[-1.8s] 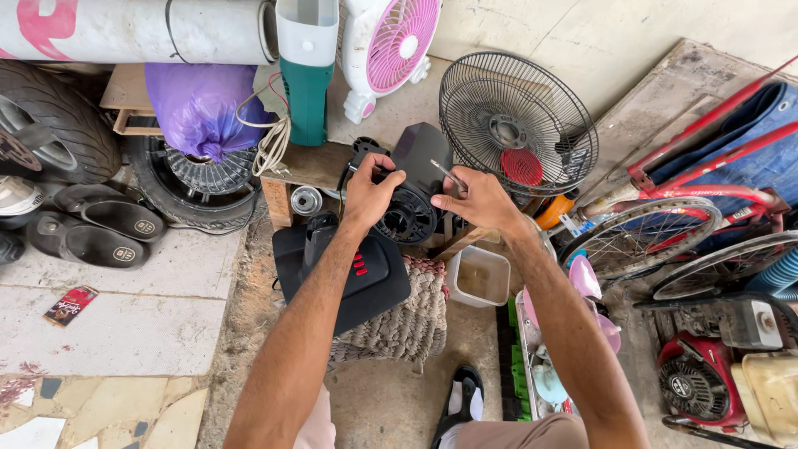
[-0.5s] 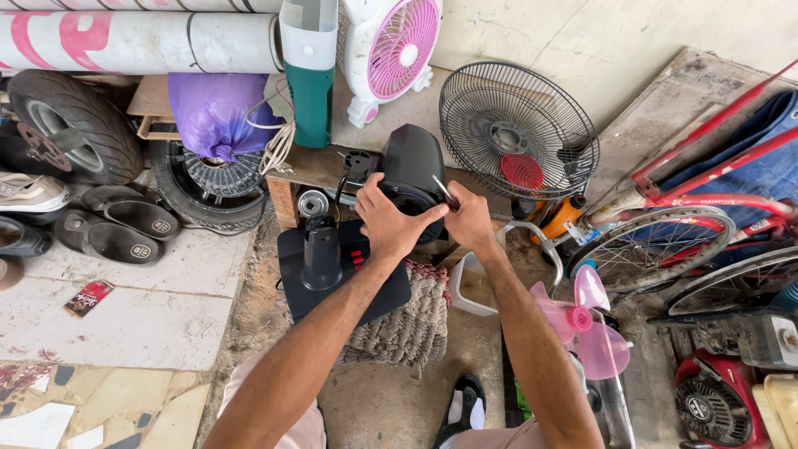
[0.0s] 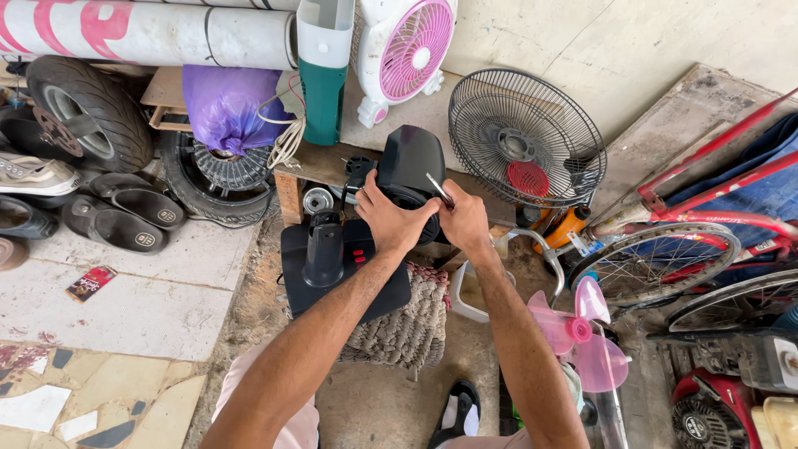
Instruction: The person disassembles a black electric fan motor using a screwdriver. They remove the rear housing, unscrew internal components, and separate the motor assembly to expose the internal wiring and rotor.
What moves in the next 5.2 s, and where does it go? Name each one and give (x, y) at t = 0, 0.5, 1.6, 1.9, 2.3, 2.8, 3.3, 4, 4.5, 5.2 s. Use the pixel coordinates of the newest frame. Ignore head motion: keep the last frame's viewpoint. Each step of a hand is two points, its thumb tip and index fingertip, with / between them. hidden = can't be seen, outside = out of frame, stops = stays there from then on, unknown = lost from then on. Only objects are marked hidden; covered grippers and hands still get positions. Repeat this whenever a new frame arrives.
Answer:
black round motor cover plate: (414, 217) (410, 222) (391, 234) (375, 237) (370, 246) (409, 272) (466, 278) (491, 225) (472, 212) (467, 212)
screwdriver with patterned handle: (444, 196) (442, 199) (450, 193) (448, 194) (448, 198) (466, 245) (499, 282) (519, 265) (498, 247) (499, 241)
left hand: (435, 204)/(372, 172) (430, 206)/(375, 167) (407, 225)/(359, 176) (375, 217)/(346, 177) (369, 221)/(355, 189) (431, 254)/(397, 221) (470, 236)/(473, 228) (457, 244)/(450, 244) (425, 257)/(416, 258) (413, 229)/(413, 236)
right hand: (439, 200)/(451, 199) (438, 204)/(444, 198) (442, 200)/(455, 202) (440, 200)/(453, 205) (437, 204)/(452, 212) (439, 226)/(448, 231) (475, 257)/(469, 243) (506, 230)/(510, 241) (488, 223)/(491, 233) (486, 218)/(491, 223)

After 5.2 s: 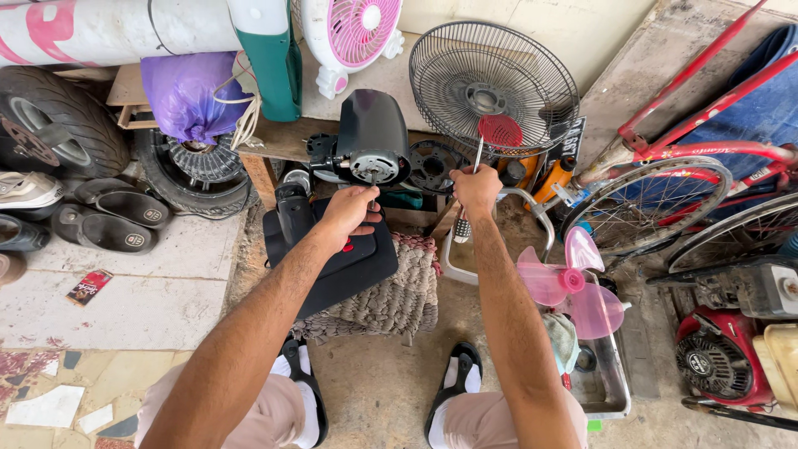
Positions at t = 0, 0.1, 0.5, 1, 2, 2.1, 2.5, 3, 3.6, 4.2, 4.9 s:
black round motor cover plate: (433, 167) (433, 167) (431, 165) (431, 166) (521, 203) (538, 213) (576, 285) (590, 335) (590, 357) stops
screwdriver with patterned handle: (470, 193) (470, 193) (473, 197) (475, 209) (561, 247) (575, 260) (607, 330) (601, 380) (601, 348) (529, 226) (435, 167)
left hand: (375, 189)/(378, 196) (376, 189)/(379, 197) (374, 173)/(381, 190) (370, 168)/(377, 184) (413, 201)/(377, 183) (428, 215)/(397, 192) (492, 259)/(475, 242) (525, 298)/(510, 277) (522, 296)/(507, 277) (527, 257)/(508, 269) (406, 212)/(393, 204)
right hand: (454, 171)/(460, 176) (454, 171)/(461, 176) (453, 173)/(462, 177) (453, 186)/(474, 184) (546, 214)/(550, 217) (561, 226)/(564, 228) (593, 296)/(595, 295) (599, 347)/(603, 355) (601, 314)/(600, 324) (531, 190)/(516, 195) (431, 173)/(439, 162)

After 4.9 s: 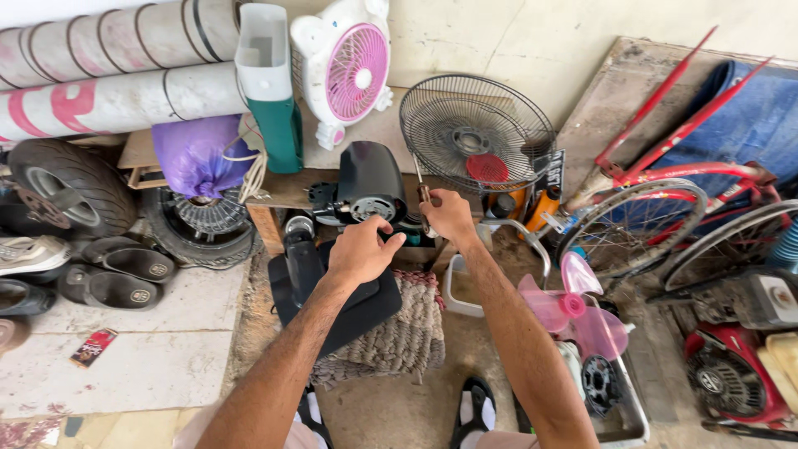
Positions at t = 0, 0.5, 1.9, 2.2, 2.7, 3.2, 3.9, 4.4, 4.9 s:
black plastic motor housing: (370, 175) (370, 175) (364, 160) (368, 162) (367, 161) (376, 165) (384, 173) (389, 180) (396, 178)
metal fan motor with shaft: (373, 210) (370, 210) (369, 190) (374, 191) (374, 188) (385, 192) (397, 188) (409, 181) (413, 178)
left hand: (401, 241)/(388, 235) (373, 238)/(357, 233) (374, 203)/(377, 219) (381, 204)/(381, 219) (384, 199)/(389, 217) (403, 201)/(398, 221) (369, 211)/(354, 207) (348, 192)/(331, 169) (359, 199)/(340, 177)
right hand: (422, 205)/(428, 195) (415, 196)/(419, 182) (385, 170)/(389, 152) (391, 165)/(394, 157) (393, 169)/(399, 163) (408, 173)/(413, 168) (415, 163)/(414, 170) (423, 156)/(420, 172) (424, 150)/(427, 169)

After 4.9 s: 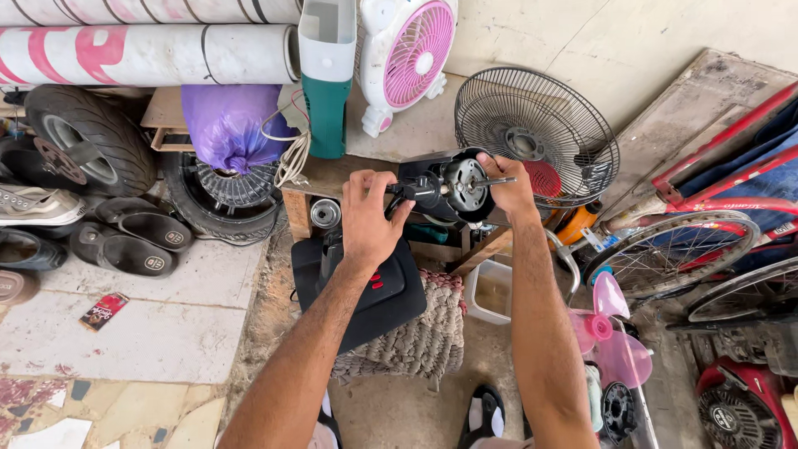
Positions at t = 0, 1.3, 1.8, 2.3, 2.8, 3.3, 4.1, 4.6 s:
black plastic motor housing: (443, 181) (429, 178) (425, 177) (422, 177) (420, 176) (422, 173) (421, 170) (425, 175)
metal fan motor with shaft: (466, 186) (455, 201) (448, 204) (445, 206) (442, 208) (442, 206) (429, 198) (431, 193)
left hand: (411, 204)/(395, 179) (417, 230)/(409, 213) (405, 223)/(399, 216) (398, 231)/(393, 226) (394, 235)/(389, 224) (396, 229)/(389, 212) (418, 231)/(390, 180) (447, 206)/(422, 201)
right hand: (480, 156)/(478, 176) (475, 170)/(470, 164) (470, 176)/(468, 165) (466, 180)/(464, 164) (463, 184)/(461, 164) (465, 185)/(463, 164) (448, 169)/(455, 162) (447, 167)/(455, 167)

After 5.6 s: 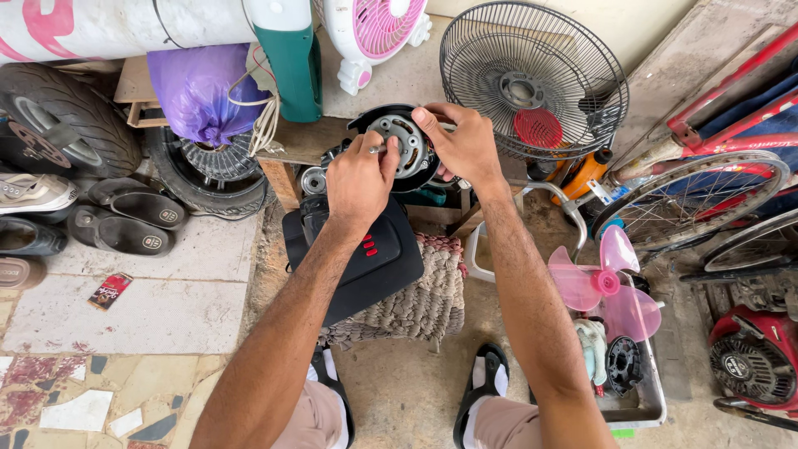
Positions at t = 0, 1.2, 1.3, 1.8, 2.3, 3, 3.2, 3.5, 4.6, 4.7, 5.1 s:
black plastic motor housing: (397, 137) (415, 138) (416, 138) (415, 139) (421, 133) (429, 130) (428, 130) (426, 129) (433, 137) (433, 138) (425, 142)
metal fan motor with shaft: (395, 146) (391, 143) (391, 142) (390, 141) (393, 140) (390, 138) (388, 137) (388, 136) (388, 137) (386, 137) (374, 140)
left hand: (394, 140)/(378, 150) (375, 132)/(363, 157) (374, 132)/(360, 160) (374, 131)/(363, 159) (378, 130)/(369, 163) (374, 134)/(369, 163) (371, 134)/(367, 165) (372, 132)/(368, 168) (366, 130)/(369, 166) (365, 129)/(366, 165) (353, 124)/(357, 158)
right hand: (416, 111)/(425, 114) (475, 118)/(447, 133) (476, 123)/(451, 131) (473, 131)/(454, 117) (482, 119)/(438, 114) (491, 120)/(464, 96) (484, 123)/(468, 97) (471, 115)/(469, 92) (498, 103)/(487, 95) (497, 106)/(474, 98) (488, 120)/(461, 86)

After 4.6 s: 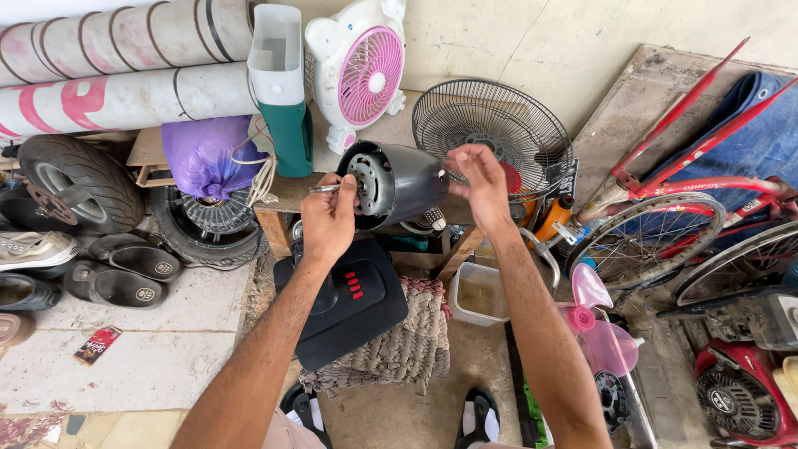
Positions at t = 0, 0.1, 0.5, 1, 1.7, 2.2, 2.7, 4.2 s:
black plastic motor housing: (407, 182) (407, 184) (399, 186) (384, 189) (341, 172) (380, 176) (407, 187) (401, 187)
metal fan motor with shaft: (369, 183) (368, 183) (358, 186) (328, 192) (324, 193) (321, 194) (369, 189) (397, 194)
left hand: (351, 178)/(354, 207) (349, 177)/(351, 207) (340, 173)/(343, 201) (319, 173)/(327, 195) (293, 170)/(314, 158) (321, 186)/(341, 185) (361, 185)/(372, 199) (412, 203)/(387, 211)
right hand: (458, 154)/(450, 149) (456, 157)/(441, 152) (447, 167)/(428, 143) (422, 202)/(425, 140) (371, 219)/(406, 114) (422, 173)/(429, 144) (451, 171)/(425, 182) (449, 178)/(409, 172)

